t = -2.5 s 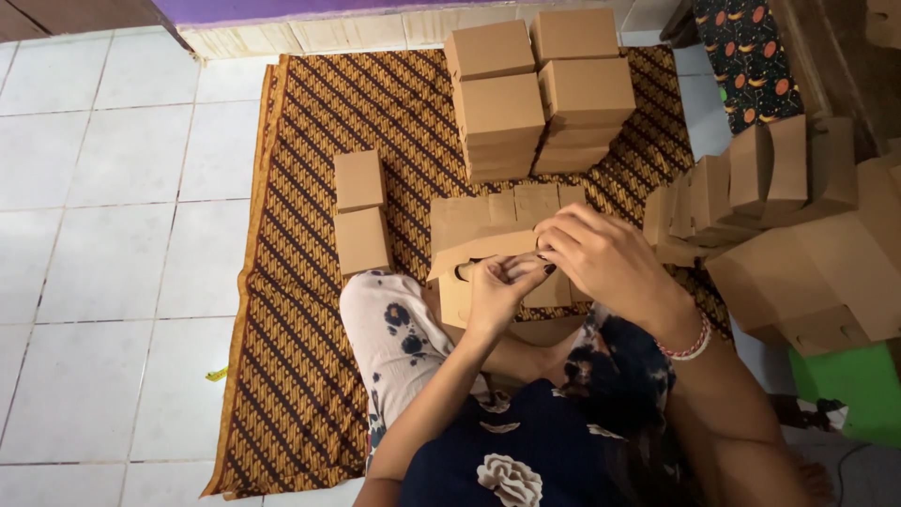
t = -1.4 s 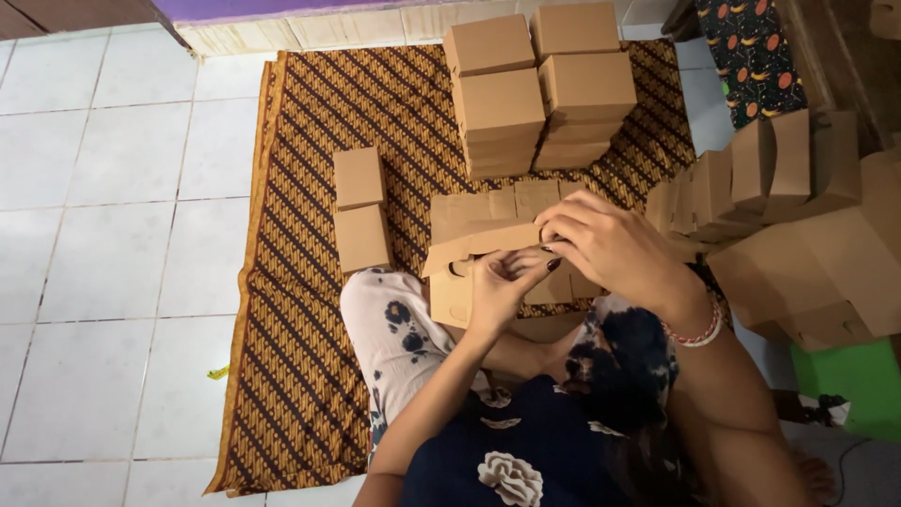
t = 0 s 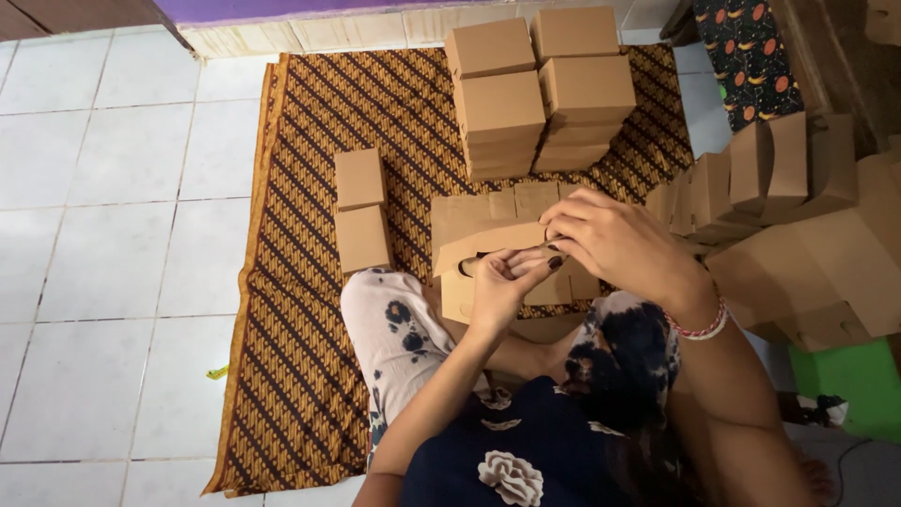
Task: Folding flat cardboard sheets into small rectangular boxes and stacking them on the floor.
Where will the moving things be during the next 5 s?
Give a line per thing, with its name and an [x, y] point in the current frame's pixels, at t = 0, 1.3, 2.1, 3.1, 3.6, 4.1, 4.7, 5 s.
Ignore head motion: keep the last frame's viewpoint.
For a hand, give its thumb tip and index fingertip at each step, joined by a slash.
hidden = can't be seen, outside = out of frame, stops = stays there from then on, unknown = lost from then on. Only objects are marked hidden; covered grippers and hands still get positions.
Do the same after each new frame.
brown cardboard box: [487, 261] [484, 258] [484, 254] [505, 252] [506, 250] [481, 238] [501, 247] [499, 248]
left hand: [551, 268]/[541, 254] [545, 255]/[535, 254] [514, 233]/[516, 253] [508, 245]/[519, 228] [450, 247]/[481, 239] [459, 236]/[497, 236] [452, 232]/[488, 243] [436, 222]/[468, 240]
right hand: [553, 240]/[557, 240] [551, 234]/[545, 226] [542, 239]/[539, 235] [559, 201]/[551, 193] [564, 205]/[558, 199] [533, 243]/[532, 201] [550, 214]/[525, 199] [548, 217]/[520, 214]

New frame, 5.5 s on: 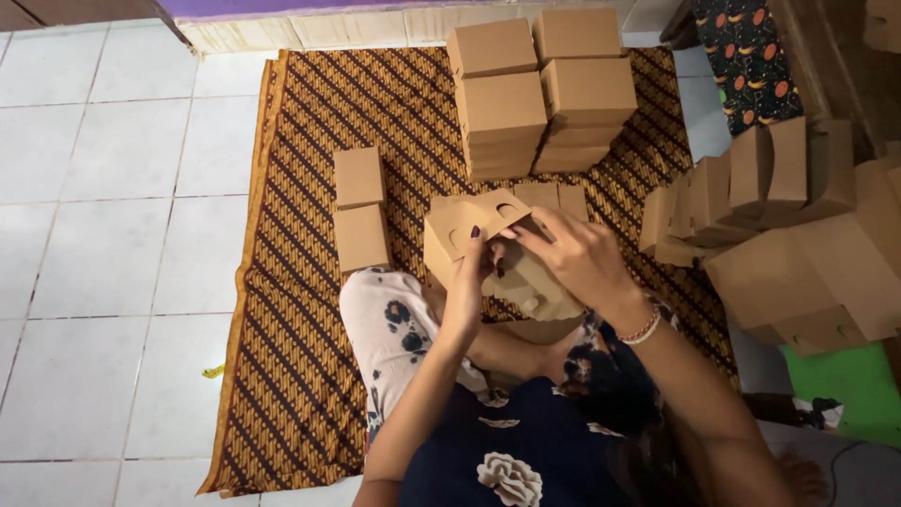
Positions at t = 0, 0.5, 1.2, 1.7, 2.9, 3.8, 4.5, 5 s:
left hand: [481, 231]/[506, 242] [469, 226]/[495, 258] [527, 258]/[519, 259] [507, 254]/[514, 254] [506, 242]/[513, 235] [504, 244]/[507, 235] stops

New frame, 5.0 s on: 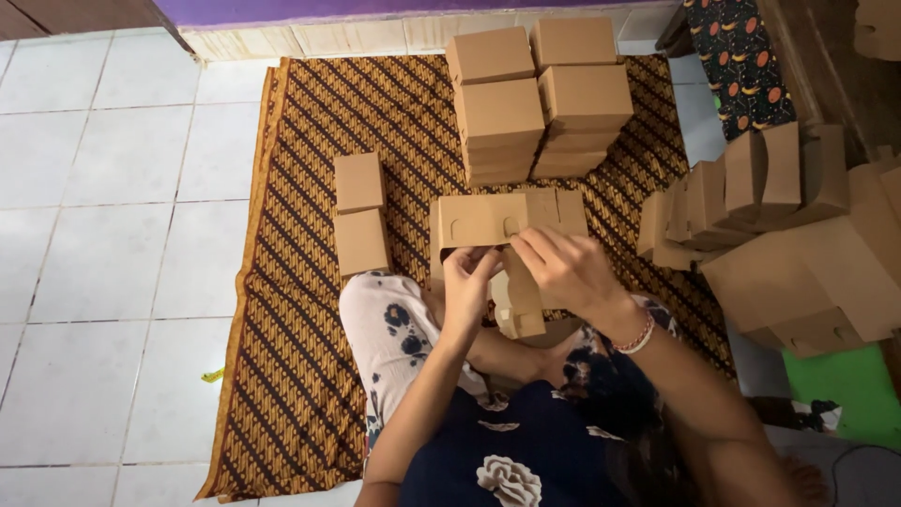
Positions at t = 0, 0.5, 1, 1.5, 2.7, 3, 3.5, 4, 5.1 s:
brown cardboard box: [491, 253] [466, 237] [458, 246] [501, 257] [573, 224] [580, 209] [537, 209] [518, 213] [510, 276]
left hand: [501, 249]/[501, 238] [493, 238]/[481, 232] [473, 236]/[461, 229] [457, 232]/[458, 240] [482, 240]/[524, 233] [421, 239]/[419, 207] [497, 272]/[443, 217] [482, 296]/[434, 236] [446, 348]/[428, 270]
right hand: [521, 236]/[518, 242] [510, 255]/[504, 251] [551, 250]/[539, 235] [538, 266]/[552, 213] [630, 209]/[622, 213] [639, 190]/[637, 195] [593, 198]/[598, 195] [563, 189]/[583, 192] [576, 267]/[593, 244]

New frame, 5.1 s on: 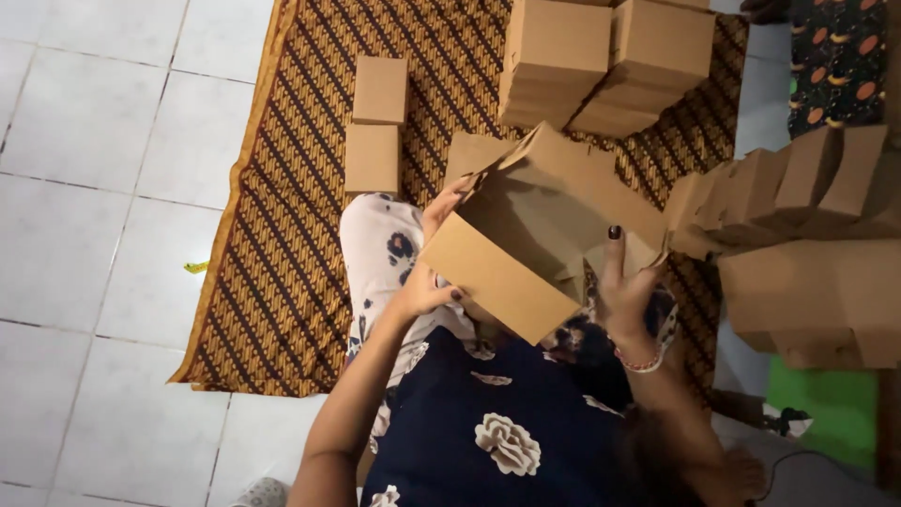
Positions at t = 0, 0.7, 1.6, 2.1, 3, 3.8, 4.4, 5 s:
brown cardboard box: [542, 237] [546, 244] [528, 241] [523, 240] [508, 241] [534, 255] [516, 238] [544, 204]
left hand: [464, 298]/[459, 213] [474, 273]/[458, 187] [460, 245]/[452, 180] [457, 242]/[452, 203] [462, 230]/[441, 190] [405, 233]/[452, 186] [477, 264]/[453, 194] [467, 268]/[461, 194]
right hand: [609, 241]/[632, 220] [616, 241]/[646, 206] [603, 258]/[619, 217] [600, 285]/[591, 264] [571, 288]/[556, 279] [577, 330]/[598, 272] [567, 309]/[585, 253] [605, 215]/[610, 192]

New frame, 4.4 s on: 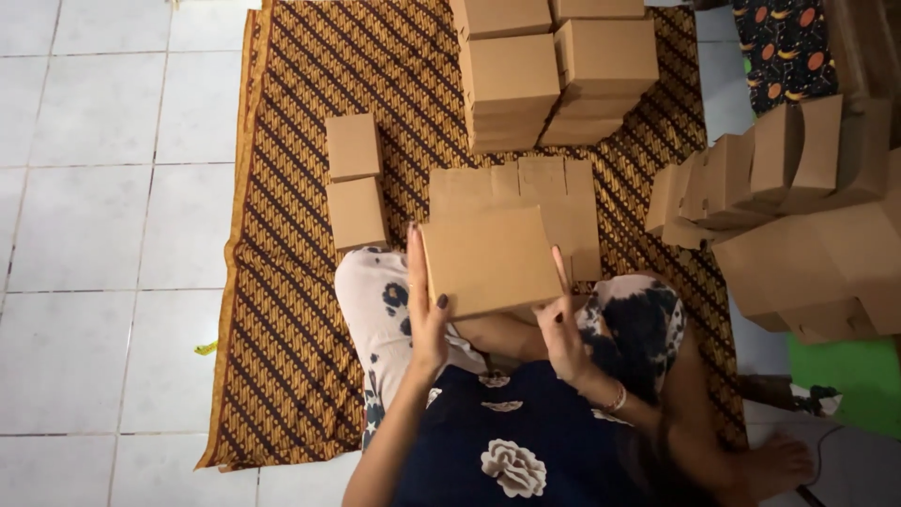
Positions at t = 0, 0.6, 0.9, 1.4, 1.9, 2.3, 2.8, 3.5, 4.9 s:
brown cardboard box: [490, 261] [511, 223] [554, 98] [512, 23] [510, 29] [508, 37] [514, 29] stops
flat die-cut cardboard sheet: [514, 194] [514, 194] [514, 194] [514, 194] [514, 194] [514, 194] [514, 194] [514, 194] [552, 240]
left hand: [450, 296]/[419, 231] [449, 298]/[433, 226] [420, 270]/[405, 249] [425, 258]/[410, 253] [423, 253]/[411, 255] [425, 255]/[413, 257] [424, 257]/[417, 261] [423, 263]/[417, 266] [426, 265]/[422, 268]
right hand: [552, 320]/[564, 262] [568, 224]/[572, 200] [607, 114]/[617, 103] [555, 26]/[560, 12] [545, 26]/[563, 30] [545, 35]/[562, 39] [562, 122]/[587, 101] [569, 267]/[602, 260] [596, 253]/[597, 249]

